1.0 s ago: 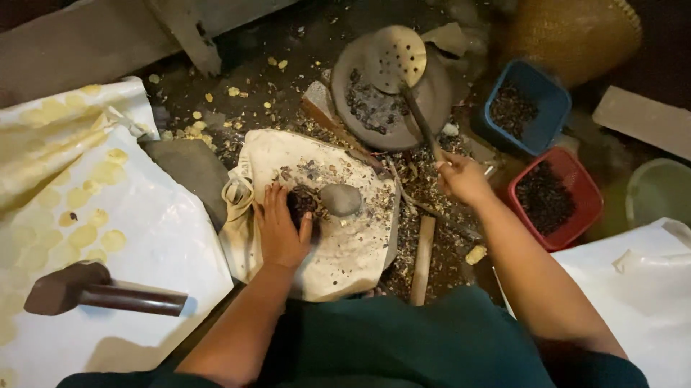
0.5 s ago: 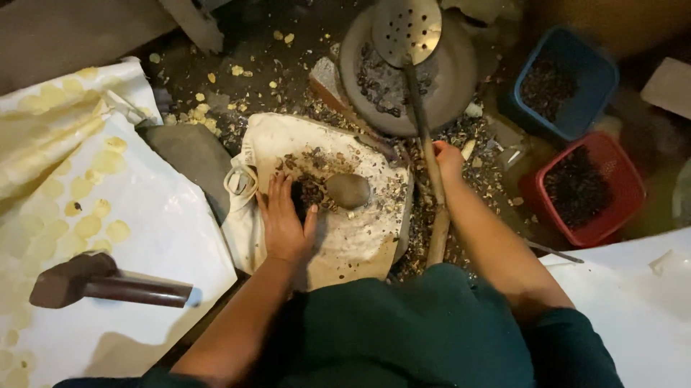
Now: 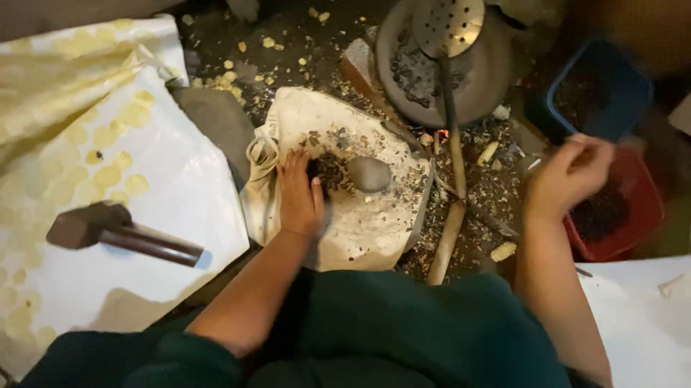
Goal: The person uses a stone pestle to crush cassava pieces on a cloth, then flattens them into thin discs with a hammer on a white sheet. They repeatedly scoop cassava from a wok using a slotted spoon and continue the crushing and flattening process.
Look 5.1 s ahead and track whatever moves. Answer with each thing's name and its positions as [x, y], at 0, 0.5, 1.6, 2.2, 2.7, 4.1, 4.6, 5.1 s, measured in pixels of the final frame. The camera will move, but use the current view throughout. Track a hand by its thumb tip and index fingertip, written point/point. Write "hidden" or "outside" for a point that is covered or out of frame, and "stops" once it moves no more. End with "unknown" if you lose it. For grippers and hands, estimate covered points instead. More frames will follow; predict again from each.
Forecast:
round grey stone pestle: [368, 175] [352, 189] [385, 207] [383, 202] [370, 198] [396, 209] [380, 208] [376, 174]
left hand: [317, 178]/[310, 154] [335, 185]/[334, 171] [349, 197]/[345, 194] [352, 221]/[340, 188] [359, 218]/[339, 179] [366, 204]/[358, 177] [360, 225]/[342, 173] [359, 219]/[337, 170]
right hand: [567, 145]/[559, 144] [358, 209]/[345, 184] [379, 218]/[387, 192] [377, 216]/[382, 189] [362, 212]/[373, 189] [384, 217]/[397, 195] [376, 221]/[376, 194] [374, 188]/[376, 163]

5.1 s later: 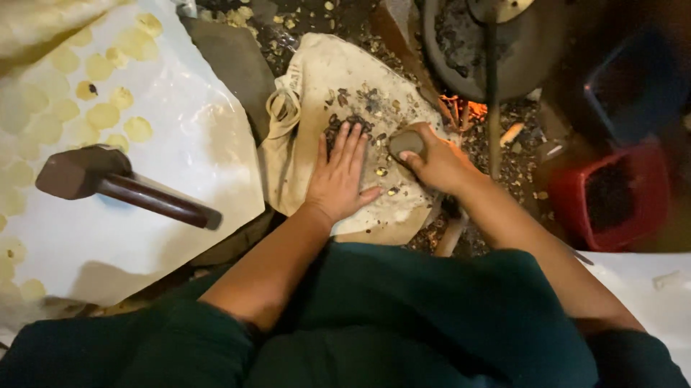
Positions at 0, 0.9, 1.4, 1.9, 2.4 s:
round grey stone pestle: [406, 145] [392, 128] [393, 127] [402, 147] [404, 136]
left hand: [383, 191]/[365, 136] [378, 182]/[359, 134] [368, 177]/[358, 134] [365, 152]/[364, 141] [359, 156]/[355, 140]
right hand: [403, 160]/[407, 134] [394, 140]/[395, 112] [392, 147]/[394, 115] [404, 166]/[406, 137] [399, 150]/[405, 122]

